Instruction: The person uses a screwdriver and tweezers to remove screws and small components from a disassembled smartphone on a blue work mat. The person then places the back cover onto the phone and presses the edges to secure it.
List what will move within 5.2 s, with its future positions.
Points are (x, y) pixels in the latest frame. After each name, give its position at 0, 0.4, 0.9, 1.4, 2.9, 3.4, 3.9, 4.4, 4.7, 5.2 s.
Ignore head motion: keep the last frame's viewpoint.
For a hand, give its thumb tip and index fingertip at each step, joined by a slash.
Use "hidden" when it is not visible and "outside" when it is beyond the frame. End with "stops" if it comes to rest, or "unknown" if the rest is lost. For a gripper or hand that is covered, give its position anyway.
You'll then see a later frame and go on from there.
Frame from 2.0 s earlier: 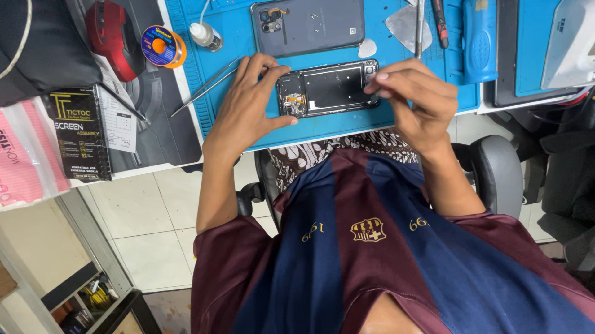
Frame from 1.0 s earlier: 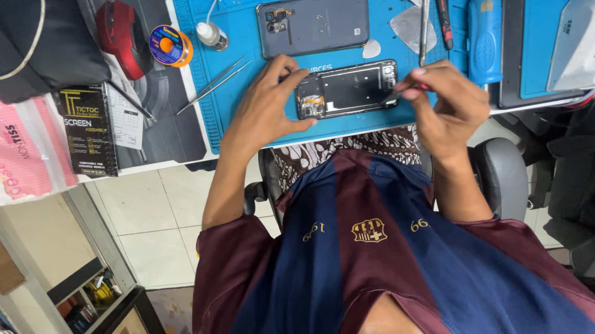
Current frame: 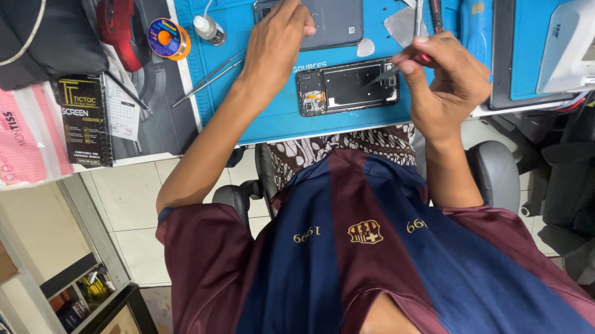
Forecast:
small red-handled screwdriver: (400, 68) (368, 39) (344, 41) (324, 39) (319, 46) (307, 55) (305, 57) (301, 56) (303, 52) hidden
left hand: (307, 25)/(303, 27) (327, 68)/(318, 58) (318, 61)/(306, 55) (314, 67)/(306, 62) (310, 72)/(305, 66) (307, 76)/(308, 70) (308, 76)/(311, 67) (304, 76)/(311, 64) (308, 75)/(307, 68) (303, 52)/(300, 48)
right hand: (401, 57)/(416, 39) (371, 29)/(390, 5) (345, 28)/(359, 1) (322, 33)/(319, 4) (315, 44)/(319, 15) (305, 55)/(300, 31) (305, 54)/(296, 32) (297, 70)/(292, 41) (313, 52)/(294, 29) (311, 61)/(299, 35)

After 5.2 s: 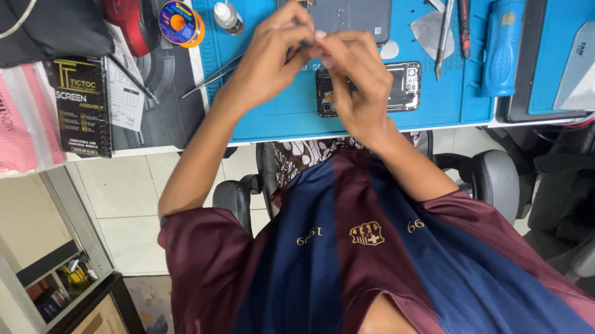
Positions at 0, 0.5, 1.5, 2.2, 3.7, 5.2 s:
small red-handled screwdriver: hidden hidden hidden hidden (355, 53) (328, 69)
left hand: (316, 52)/(313, 48) (331, 19)/(327, 9) (330, 19)/(323, 18) (298, 41)/(290, 29) (319, 70)/(322, 72) (318, 83)/(319, 61)
right hand: (327, 62)/(320, 35) (308, 96)/(295, 79) (312, 65)/(299, 45) (309, 58)/(299, 35) (357, 45)/(377, 19) (331, 63)/(321, 45)

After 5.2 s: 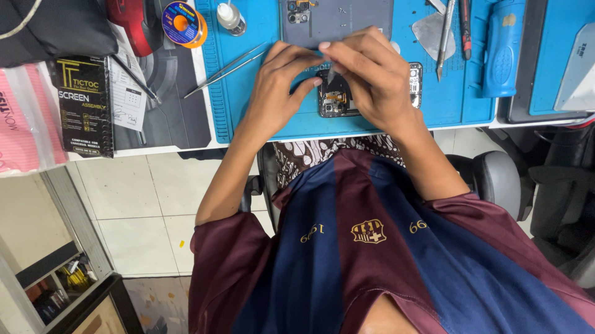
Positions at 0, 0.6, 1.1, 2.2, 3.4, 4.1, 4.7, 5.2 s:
small red-handled screwdriver: (331, 68) hidden hidden hidden (366, 49) (359, 44) (341, 64) (337, 74)
left hand: (320, 82)/(322, 60) (307, 63)/(316, 39) (319, 29)/(318, 14) (309, 41)/(302, 35) (338, 66)/(329, 62) (334, 69)/(325, 63) (329, 83)/(327, 76) (327, 90)/(322, 69)
right hand: (333, 62)/(324, 43) (313, 74)/(310, 57) (311, 88)/(319, 67) (313, 72)/(312, 54) (368, 36)/(386, 7) (364, 29)/(381, 3) (348, 49)/(338, 29) (334, 64)/(329, 42)

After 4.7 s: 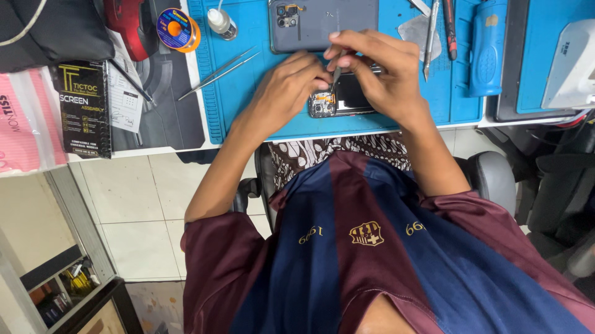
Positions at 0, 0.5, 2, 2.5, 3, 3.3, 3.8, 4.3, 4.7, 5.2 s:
small red-handled screwdriver: (337, 68) (333, 77) (331, 80) hidden hidden hidden hidden (330, 78) (360, 66) (363, 65)
left hand: (326, 86)/(324, 79) (325, 94)/(319, 73) (324, 94)/(323, 71) (312, 24)/(309, 14) (324, 12)/(320, 4) (323, 11)/(321, 5) (309, 35)/(300, 29) (318, 79)/(315, 55) (326, 78)/(321, 63) (329, 79)/(323, 66)
right hand: (344, 53)/(333, 34) (330, 68)/(325, 46) (329, 71)/(322, 55) (330, 83)/(326, 72) (322, 85)/(327, 68) (322, 82)/(323, 67) (321, 82)/(319, 69) (333, 73)/(326, 60) (369, 57)/(386, 34) (373, 57)/(394, 33)

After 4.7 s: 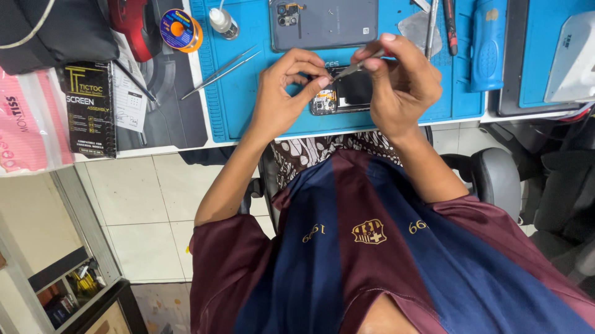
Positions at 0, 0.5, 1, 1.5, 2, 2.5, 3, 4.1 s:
small red-handled screwdriver: (359, 66) (362, 65) (355, 67) (330, 83) hidden hidden hidden (341, 71)
left hand: (326, 79)/(321, 64) (329, 80)/(323, 67) (328, 84)/(322, 71) (309, 81)/(306, 62) (313, 42)/(311, 31) (326, 39)/(324, 32) (318, 43)/(311, 36) (318, 90)/(315, 87)
right hand: (368, 57)/(384, 35) (372, 57)/(392, 33) (356, 57)/(372, 33) (328, 76)/(330, 53) (328, 89)/(321, 73) (332, 96)/(326, 82) (312, 103)/(311, 86) (347, 62)/(353, 41)

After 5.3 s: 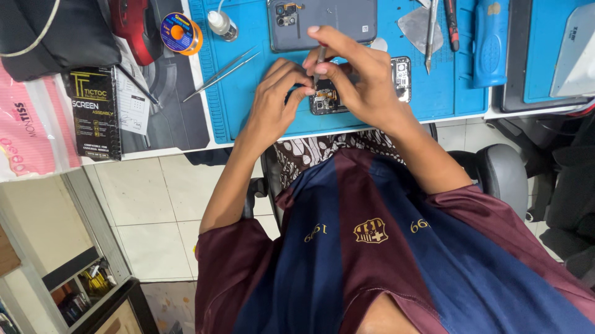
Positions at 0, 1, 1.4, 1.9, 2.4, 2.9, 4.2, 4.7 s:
small red-handled screwdriver: (320, 61) (308, 77) (306, 83) (309, 81) hidden hidden hidden hidden
left hand: (314, 90)/(307, 85) (308, 97)/(309, 89) (309, 97)/(311, 86) (309, 97)/(312, 90) (309, 91)/(309, 80) (309, 93)/(312, 83) (303, 91)/(309, 79) (321, 19)/(326, 4)
right hand: (321, 63)/(314, 28) (319, 74)/(301, 56) (310, 86)/(298, 63) (322, 81)/(302, 63) (319, 83)/(302, 62) (306, 86)/(296, 70) (302, 92)/(295, 77) (312, 91)/(298, 76)

